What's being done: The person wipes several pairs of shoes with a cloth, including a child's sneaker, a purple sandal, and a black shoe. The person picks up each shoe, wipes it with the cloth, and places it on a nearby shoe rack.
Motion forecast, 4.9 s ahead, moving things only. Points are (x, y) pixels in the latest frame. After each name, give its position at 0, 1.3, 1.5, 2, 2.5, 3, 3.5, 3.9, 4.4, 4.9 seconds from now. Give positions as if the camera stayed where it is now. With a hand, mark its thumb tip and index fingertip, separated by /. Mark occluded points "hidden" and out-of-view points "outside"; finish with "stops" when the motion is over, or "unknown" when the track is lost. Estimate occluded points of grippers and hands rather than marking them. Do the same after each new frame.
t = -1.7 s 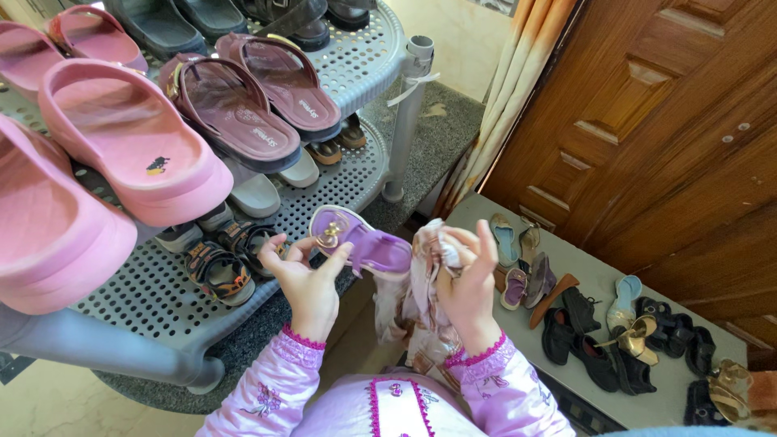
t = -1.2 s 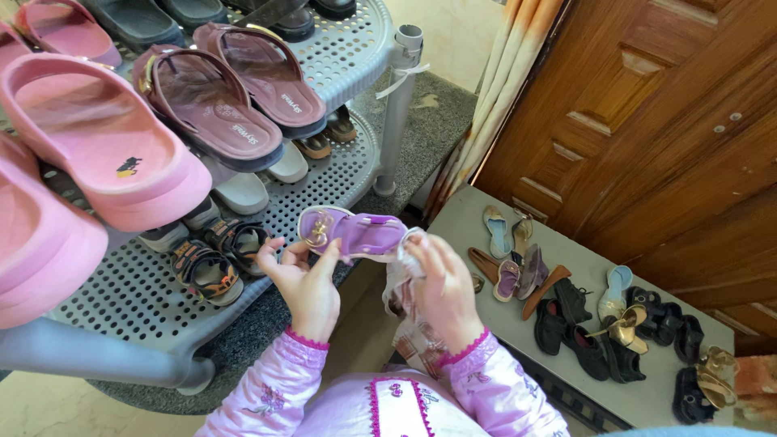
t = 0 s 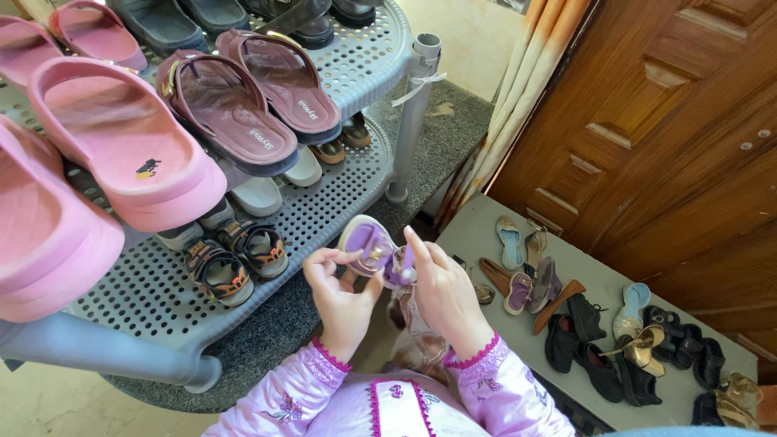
purple child's sandal: (374, 251) (251, 265) (242, 268) (231, 276) (254, 275) (303, 254) (320, 226) (305, 225) (297, 227) (298, 229)
plaid cloth: (416, 325) (328, 255) (319, 277) (325, 305) (328, 295) stops
left hand: (383, 273)/(339, 251) (261, 278)/(201, 279) (250, 282)/(192, 282) (237, 289)/(177, 289) (256, 288)/(205, 282) (296, 258)/(252, 247) (285, 244)/(247, 231) (293, 261)/(260, 241) (293, 260)/(260, 241) (304, 263)/(274, 236)
right hand: (421, 271)/(413, 228) (360, 218)/(367, 193) (344, 230)/(346, 218) (313, 305)/(315, 264) (323, 281)/(328, 258) (342, 274)/(340, 245) (349, 241)/(369, 219) (329, 231)/(349, 215) (314, 239)/(336, 218) (342, 240)/(358, 231)

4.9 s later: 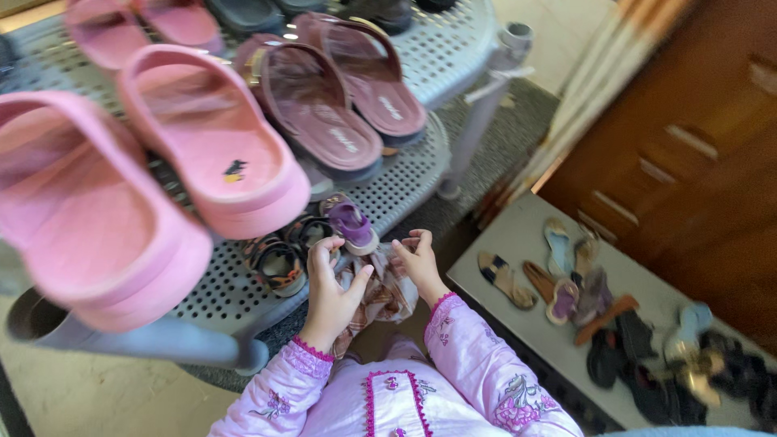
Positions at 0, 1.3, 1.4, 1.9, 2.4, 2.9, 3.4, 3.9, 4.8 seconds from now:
purple child's sandal: (562, 301) (562, 301) (562, 301) (571, 299) (562, 289) (540, 241) (445, 262) (361, 280) (396, 280)
plaid cloth: (381, 291) (381, 291) (381, 291) (381, 291) (381, 291) (381, 291) (381, 291) (399, 284) (460, 281)
left hand: (368, 271)/(340, 241) (556, 285)/(543, 256) (554, 279)/(541, 251) (530, 273)/(518, 249) (546, 271)/(534, 246) (524, 275)/(499, 242) (445, 278)/(403, 247) (351, 294)/(306, 280) (385, 292)/(347, 270)
right hand: (395, 243)/(411, 234) (566, 341)/(576, 317) (564, 341)/(571, 320) (554, 321)/(555, 308) (561, 307)/(571, 291) (553, 282)/(566, 265) (473, 320)/(475, 311) (411, 301)/(429, 273) (501, 265)/(517, 256)

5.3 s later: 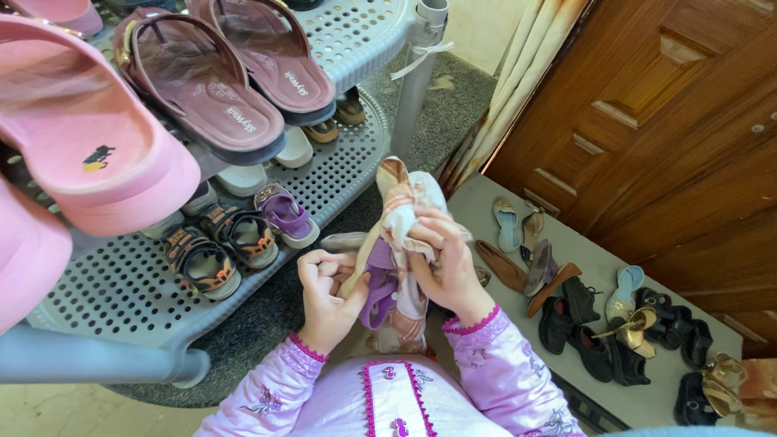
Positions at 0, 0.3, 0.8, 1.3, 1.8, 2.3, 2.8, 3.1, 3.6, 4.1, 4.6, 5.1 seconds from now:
purple child's sandal: (376, 277) (388, 268) (377, 240) (391, 227) (389, 223) (410, 239) (414, 239) (391, 228) (409, 251) (379, 251) (326, 281) (344, 295)
plaid cloth: (407, 231) (425, 226) (451, 229) (438, 227) (435, 218) (459, 203) (448, 217) (438, 242) (448, 239) (430, 233) (388, 256) (405, 262)
left hand: (367, 277)/(336, 257) (376, 273)/(344, 255) (366, 245)/(327, 227) (386, 248)/(353, 231) (379, 238)/(340, 225) (394, 244)/(362, 222) (400, 246)/(366, 219) (379, 238)/(340, 219) (396, 257)/(360, 235) (367, 264)/(354, 243) (320, 283)/(303, 253) (331, 304)/(329, 278)
right hand: (416, 248)/(427, 219) (441, 248)/(432, 229) (477, 232)/(488, 215) (413, 263)/(407, 218) (421, 257)/(416, 213) (471, 239)/(503, 198) (455, 238)/(473, 212) (467, 238)/(473, 216) (454, 254)/(473, 235) (419, 264)/(416, 258) (353, 295)/(338, 280) (366, 304)/(353, 285)

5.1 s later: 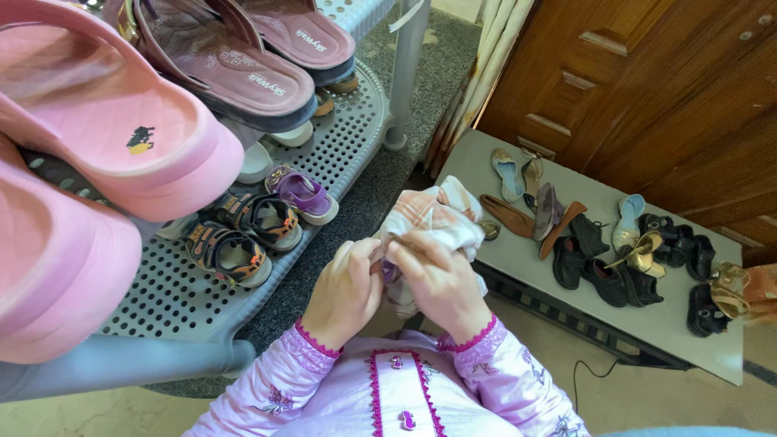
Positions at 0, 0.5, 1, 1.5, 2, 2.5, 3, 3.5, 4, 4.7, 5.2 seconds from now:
purple child's sandal: (387, 261) (455, 249) (505, 250) (501, 223) (475, 216) (416, 198) (440, 210) (398, 213) (407, 228) (433, 236) (436, 236)
plaid cloth: (431, 225) (509, 211) (563, 253) (574, 277) (554, 269) (494, 268) (508, 237) (498, 251) (496, 255) (492, 259) (449, 286)
left hand: (375, 271)/(372, 245) (440, 256)/(432, 234) (488, 252)/(450, 228) (496, 244)/(456, 235) (476, 234)/(439, 238) (421, 222)/(384, 226) (442, 242)/(403, 233) (390, 224)/(360, 220) (394, 234)/(370, 224) (426, 248)/(400, 233) (421, 257)/(404, 247)
right hand: (411, 265)/(399, 247) (491, 240)/(487, 218) (558, 231)/(583, 190) (571, 254)/(596, 216) (528, 280)/(532, 260) (520, 253)/(525, 230) (489, 271)/(486, 238) (502, 265)/(498, 240) (499, 264)/(493, 238) (476, 274)/(491, 258) (454, 260)/(488, 258)

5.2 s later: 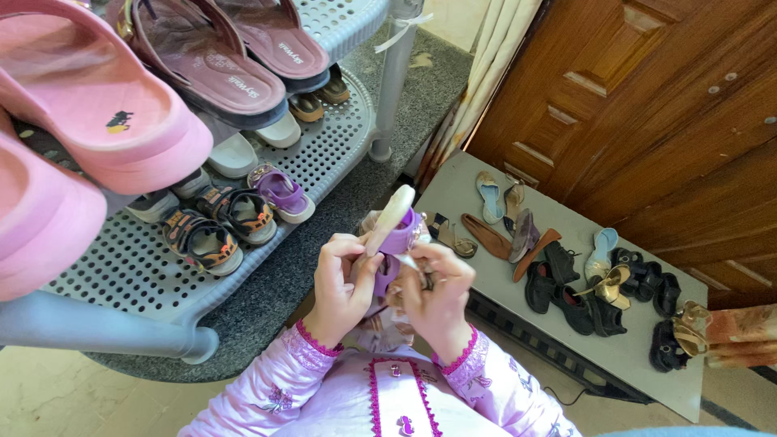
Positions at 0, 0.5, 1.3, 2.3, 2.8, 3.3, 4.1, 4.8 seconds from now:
purple child's sandal: (393, 238) (285, 222) (217, 227) (257, 217) (299, 192) (323, 166) (310, 178) (312, 174)
plaid cloth: (398, 285) (350, 260) (321, 241) (336, 240) (323, 251) stops
left hand: (378, 257)/(360, 246) (279, 245)/(246, 237) (210, 242)/(179, 236) (235, 211)/(212, 200) (284, 191)/(262, 187) (285, 195)/(256, 182) (270, 199)/(248, 191) (316, 241)/(298, 226)
right hand: (409, 263)/(438, 262) (367, 249)/(380, 232) (309, 260)/(300, 252) (321, 252)/(302, 232) (319, 201)/(328, 181) (338, 167)/(354, 149) (321, 174)/(339, 162) (367, 232)/(381, 221)

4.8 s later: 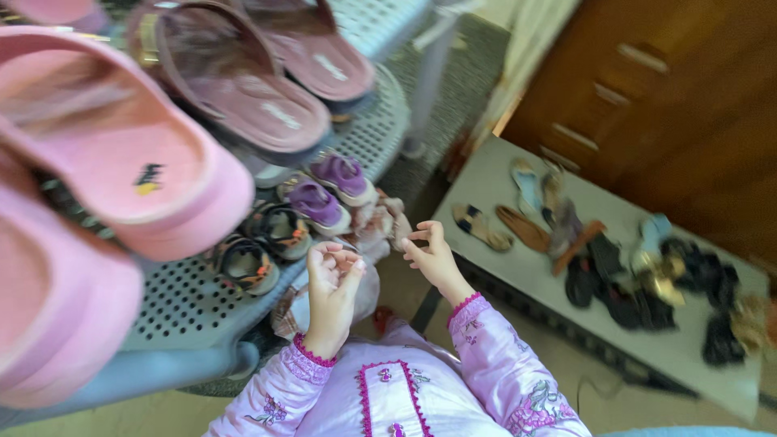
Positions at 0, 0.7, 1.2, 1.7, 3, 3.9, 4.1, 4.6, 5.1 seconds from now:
black lace-up shoe: (653, 310) (653, 310) (653, 310) (653, 310) (653, 310) (653, 310) (648, 293) (689, 310) (734, 265)
left hand: (360, 263)/(340, 248) (503, 313)/(487, 289) (695, 358)/(672, 329) (772, 344)/(752, 317) (712, 236)/(695, 211) (689, 246)/(673, 225) (686, 248)/(667, 228) (748, 253)/(729, 229) outside/(775, 262)
right hand: (406, 242)/(419, 228) (508, 312)/(521, 296) (674, 353)/(688, 339) (727, 368)/(746, 352) (708, 316)/(737, 304) (662, 301)/(685, 280) (662, 300)/(680, 285) (707, 314)/(718, 295) (758, 292)/outside

